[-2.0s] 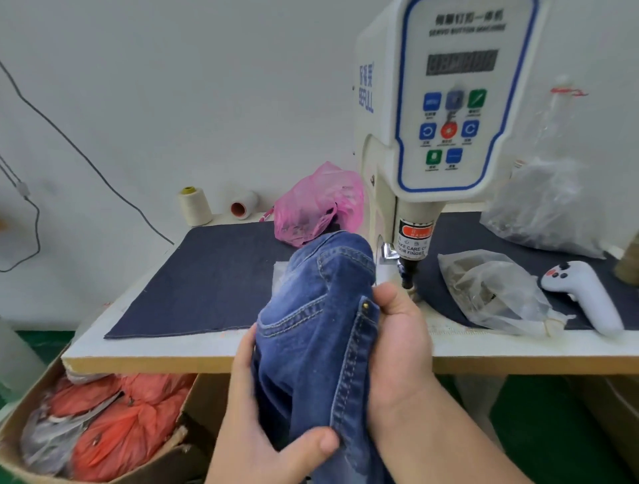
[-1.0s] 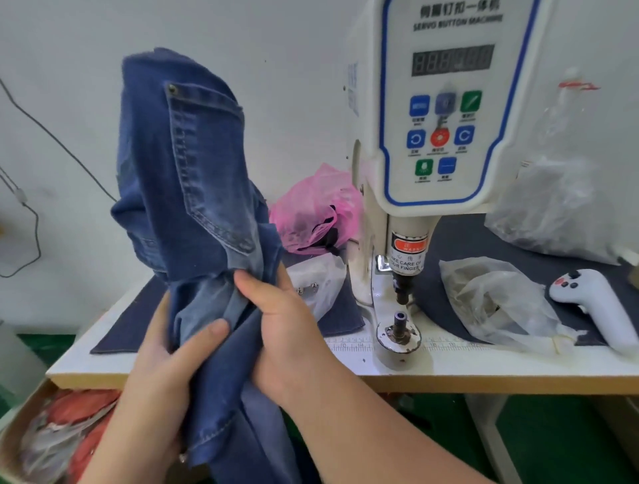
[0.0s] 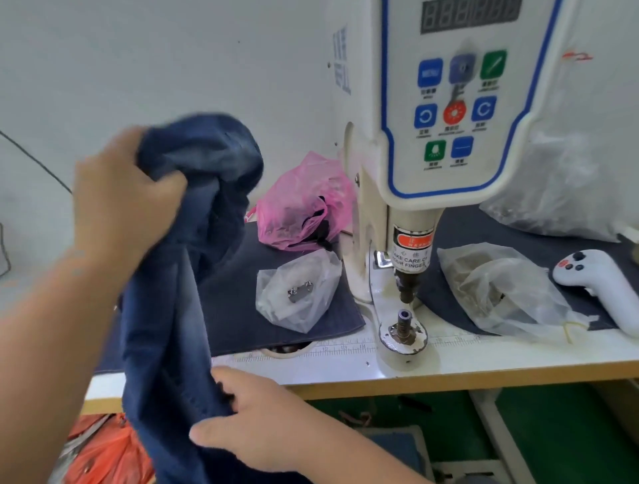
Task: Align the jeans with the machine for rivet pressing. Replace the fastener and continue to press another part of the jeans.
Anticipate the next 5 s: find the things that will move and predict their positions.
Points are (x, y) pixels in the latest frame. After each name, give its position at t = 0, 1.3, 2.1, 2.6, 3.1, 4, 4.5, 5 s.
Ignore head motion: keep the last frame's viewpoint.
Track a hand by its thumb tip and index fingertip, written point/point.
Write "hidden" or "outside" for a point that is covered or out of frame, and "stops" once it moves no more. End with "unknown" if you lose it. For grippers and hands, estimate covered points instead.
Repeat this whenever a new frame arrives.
blue denim jeans: (180, 289) (266, 291) stops
left hand: (168, 165)/(166, 139) (311, 285)/(306, 297) (315, 285)/(303, 294) (319, 291)/(321, 298) (320, 286)/(315, 293) (324, 272)/(328, 283) (395, 307)/(396, 320) (393, 311)/(399, 328)
right hand: (189, 428)/(191, 386) (495, 295)/(495, 303) (489, 296)/(489, 308) (490, 300)/(501, 316) (495, 298)/(491, 308) (508, 298)/(503, 317) stops

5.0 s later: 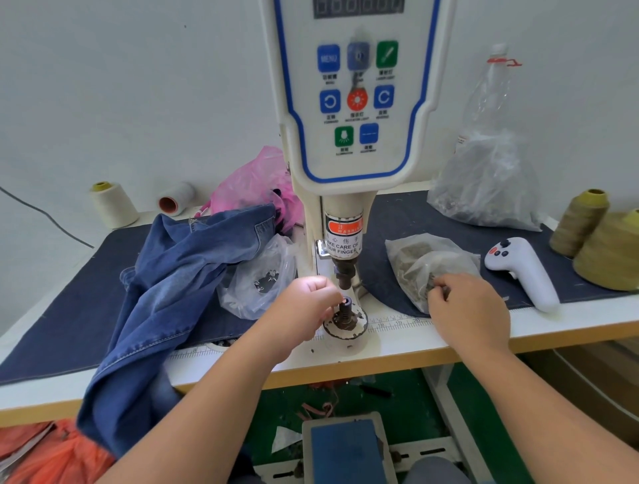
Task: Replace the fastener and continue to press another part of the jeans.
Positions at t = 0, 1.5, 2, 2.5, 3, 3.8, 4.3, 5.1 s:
left hand: (336, 298)/(336, 314) (262, 285)/(262, 297) (264, 285)/(264, 297) (265, 284)/(271, 292) (353, 314)/(355, 332) (336, 292)/(341, 304) (346, 295)/(342, 292) (339, 306)/(345, 292)
right hand: (443, 285)/(438, 298) (432, 282)/(434, 293) (440, 279)/(435, 292) (379, 307)/(376, 316) (345, 330)/(341, 333) (375, 330)/(371, 327) (383, 338)/(376, 336) (377, 364)/(370, 367)

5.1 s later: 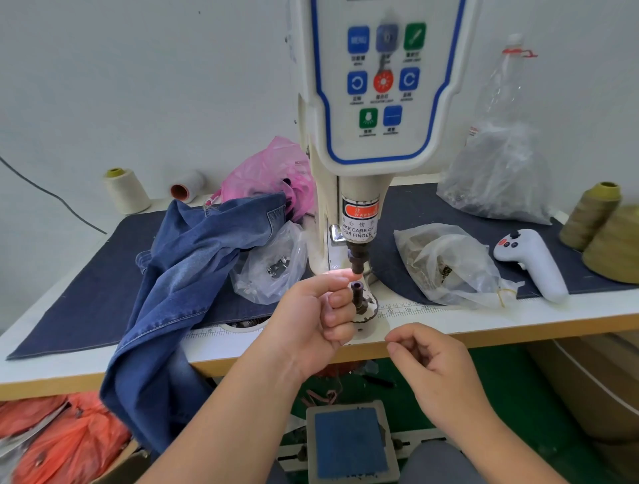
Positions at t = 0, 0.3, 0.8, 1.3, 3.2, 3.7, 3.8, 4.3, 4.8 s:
blue denim jeans: (186, 287) (186, 287) (186, 287) (186, 287) hidden (253, 310) (283, 347) (339, 378) (340, 393)
right hand: (386, 347)/(381, 350) (387, 351)/(381, 355) (387, 356)/(381, 359) (386, 361)/(378, 352) (338, 336)/(321, 338) (327, 306)/(313, 257) (334, 308)/(323, 270) (397, 321)/(382, 281) (397, 323)/(381, 308)

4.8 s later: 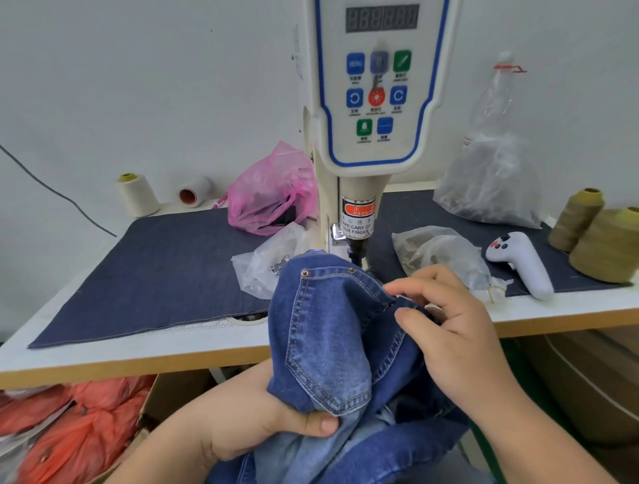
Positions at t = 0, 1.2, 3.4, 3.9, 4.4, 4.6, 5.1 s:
blue denim jeans: (339, 374) (349, 420) hidden (441, 366) (447, 385) (441, 387) (393, 409)
left hand: (341, 427)/(358, 357) (359, 386)/(340, 363) unknown
right hand: (392, 311)/(377, 296) (351, 378)/(349, 328) unknown

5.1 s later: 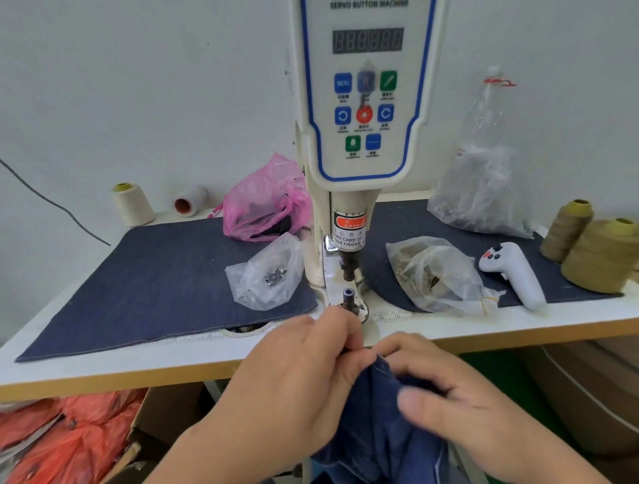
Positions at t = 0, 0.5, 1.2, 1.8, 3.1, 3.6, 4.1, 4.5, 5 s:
blue denim jeans: (384, 424) (386, 430) (370, 411) (360, 369) (355, 358) stops
left hand: (372, 353)/(354, 355) (366, 430)/(378, 418) (362, 382)/(362, 392) (337, 309)/(338, 321) (324, 299)/(317, 295) stops
right hand: (381, 398)/(363, 384) (395, 388)/(419, 384) (408, 366)/(415, 365) (373, 307)/(386, 303) (369, 296)/(386, 289) (375, 295)/(389, 291) stops

